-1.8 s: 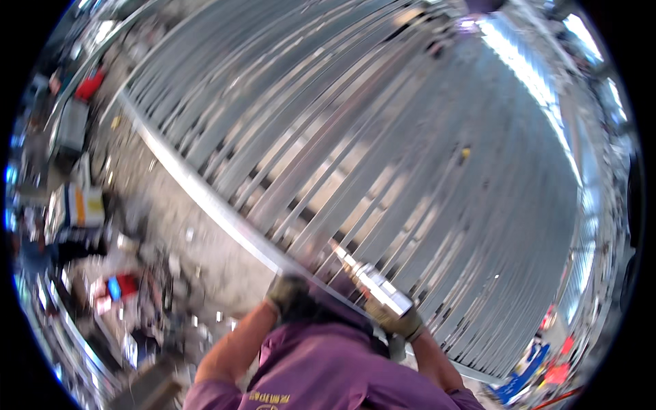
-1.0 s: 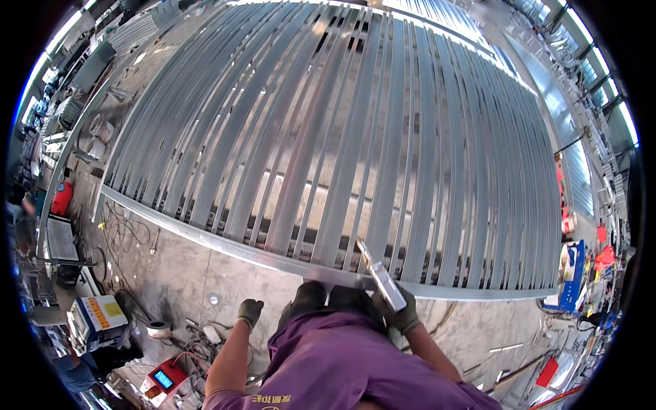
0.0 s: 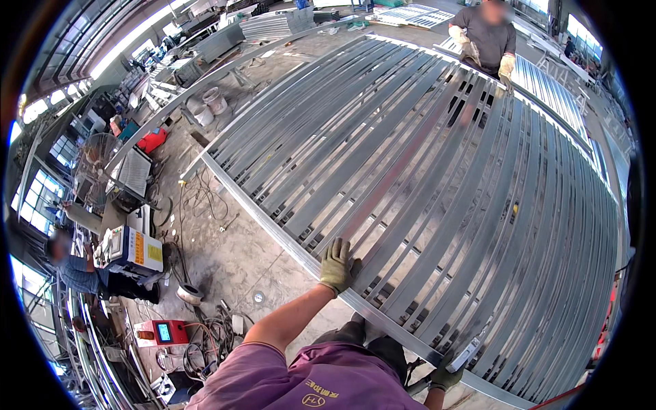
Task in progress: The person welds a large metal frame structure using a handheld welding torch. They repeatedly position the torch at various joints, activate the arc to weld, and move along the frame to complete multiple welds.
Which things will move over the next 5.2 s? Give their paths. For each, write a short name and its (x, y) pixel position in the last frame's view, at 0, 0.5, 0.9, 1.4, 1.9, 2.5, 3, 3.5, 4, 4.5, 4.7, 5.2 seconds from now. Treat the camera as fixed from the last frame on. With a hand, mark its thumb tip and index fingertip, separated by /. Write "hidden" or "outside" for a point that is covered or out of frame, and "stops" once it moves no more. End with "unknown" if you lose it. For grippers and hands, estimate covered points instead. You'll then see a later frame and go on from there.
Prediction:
handheld silver welding torch: (463, 355) (451, 355) (448, 359) (457, 363) (458, 362) (455, 359) (455, 360) (458, 360) (441, 329) (304, 273) (298, 260) (281, 212)
left hand: (356, 261)/(345, 243) (349, 271)/(342, 256) (349, 271)/(341, 253) (353, 271)/(345, 254) (353, 273)/(345, 254) (409, 280)/(412, 251) unknown
right hand: (451, 352)/(459, 353) (437, 357)/(449, 359) (437, 360)/(446, 362) (447, 365)/(453, 364) (445, 362)/(456, 362) (444, 360)/(452, 363) (443, 361)/(455, 362) (444, 360)/(452, 359) (424, 339)/(431, 331) (298, 289)/(305, 283) (288, 277)/(296, 271) (268, 223)/(279, 218)

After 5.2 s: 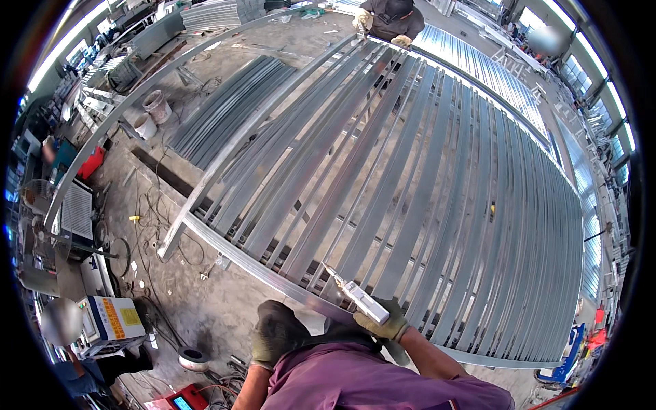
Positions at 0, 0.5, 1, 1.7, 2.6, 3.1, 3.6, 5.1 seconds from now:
handheld silver welding torch: (362, 299) (323, 268) (286, 233) (290, 220) (283, 229) (284, 230) (295, 218) (271, 197)
left hand: (285, 329)/(273, 317) (244, 258)/(247, 276) (239, 256)/(245, 267) (233, 248)/(217, 234) (235, 254)/(214, 240) (236, 254)/(216, 239) (210, 240)/(216, 245) (196, 251)/(213, 253)
right hand: (356, 319)/(358, 305) (314, 282)/(319, 276) (285, 259)/(282, 241) (282, 238)/(286, 236) (272, 242)/(280, 240) (273, 243)/(281, 240) (292, 240)/(289, 235) (267, 216)/(270, 221)

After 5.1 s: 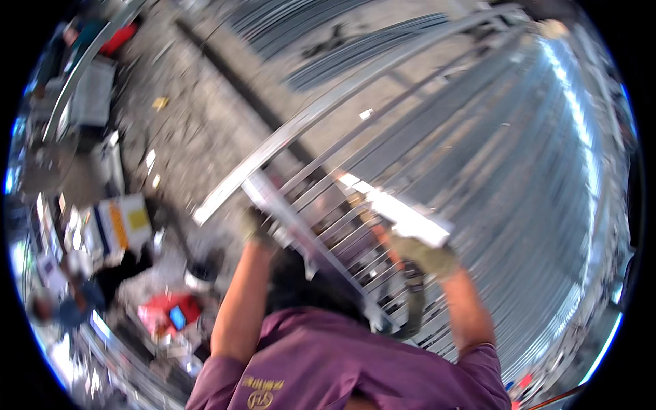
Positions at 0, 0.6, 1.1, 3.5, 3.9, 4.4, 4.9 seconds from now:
handheld silver welding torch: (404, 215) (355, 226) (344, 226) (342, 230) (344, 240) (362, 262) (359, 295)
left hand: (241, 199)/(260, 198) (255, 208)/(280, 202) (257, 209)/(280, 206) (256, 211)/(276, 205) (250, 204)/(271, 195) (241, 202)/(260, 195) (244, 196)/(265, 191)
right hand: (393, 246)/(390, 246) (350, 254)/(348, 245) (340, 250)/(337, 241) (339, 254)/(338, 245) (338, 265)/(339, 252) (348, 285)/(355, 268) (340, 307)/(344, 304)

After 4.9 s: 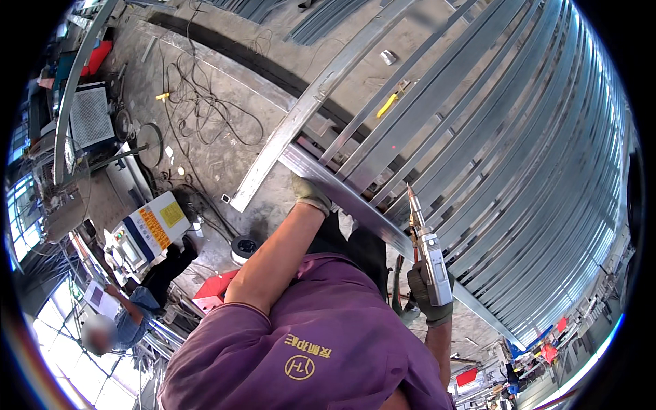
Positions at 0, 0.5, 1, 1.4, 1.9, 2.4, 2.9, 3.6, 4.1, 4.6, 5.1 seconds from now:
handheld silver welding torch: (432, 258) (426, 250) (481, 268) (477, 279) (473, 276) stops
left hand: (293, 156)/(316, 145) (299, 159)/(315, 158) (351, 206)/(343, 209) (342, 191)/(330, 192) (343, 166)/(342, 177) (349, 169)/(348, 178) (346, 169)/(330, 174) (343, 169)/(321, 178) (344, 168)/(340, 181) (346, 169)/(337, 174) (346, 168)/(333, 172)
right hand: (413, 271)/(416, 268) (409, 266)/(415, 261) (459, 269)/(462, 268) (462, 274)/(464, 271) (458, 270)/(461, 265) stops

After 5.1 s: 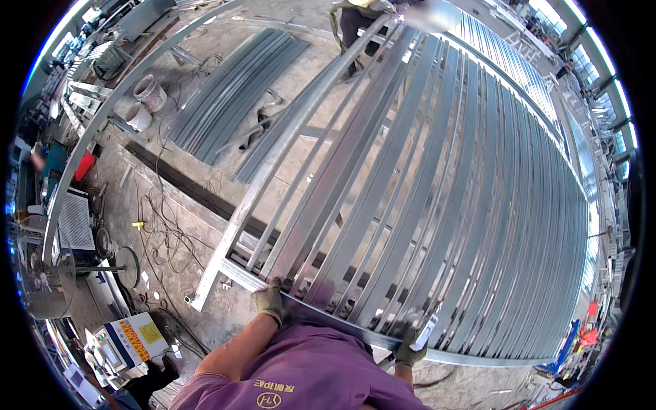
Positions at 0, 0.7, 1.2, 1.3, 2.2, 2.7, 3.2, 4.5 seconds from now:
handheld silver welding torch: (425, 331) (424, 331) (424, 331) (424, 332) (432, 330) (441, 321) (444, 312) (436, 299)
left hand: (277, 280)/(271, 286) (276, 279)/(269, 286) (276, 280)/(270, 286) (276, 279)/(267, 286) (273, 277)/(275, 286) (278, 272)/(273, 274) (274, 270)/(266, 271) (272, 275)/(270, 276)
right hand: (412, 329)/(415, 330) (411, 329)/(415, 330) (410, 329)/(415, 330) (410, 329)/(414, 331) (412, 333)/(412, 330) (425, 336)/(426, 329) (432, 331)/(432, 324) (429, 319)/(426, 304)

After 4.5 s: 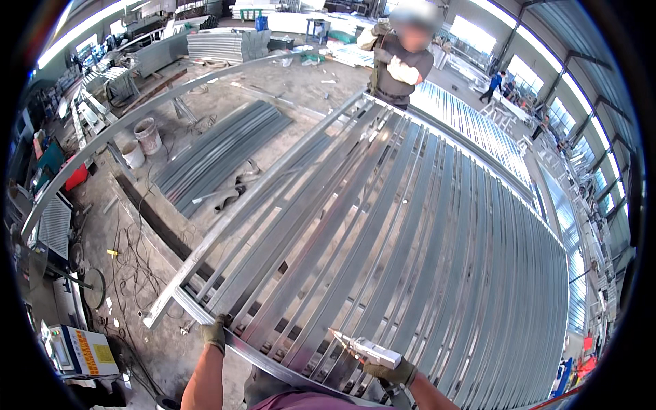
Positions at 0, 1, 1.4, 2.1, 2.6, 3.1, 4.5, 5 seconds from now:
handheld silver welding torch: (372, 352) (349, 337) (340, 325) (307, 311) (302, 310) (302, 315) (307, 316) (307, 318)
left hand: (220, 315)/(219, 317) (220, 318)/(215, 318) (220, 322)/(216, 325) (227, 327)/(223, 325) (222, 324)/(223, 327) (219, 320)/(219, 327) stops
right hand: (364, 370)/(362, 356) (345, 357)/(347, 352) (339, 349)/(337, 342) (310, 334)/(309, 331) (304, 331)/(303, 330) (298, 334)/(295, 330) (300, 329)/(300, 323) (300, 332)/(300, 326)

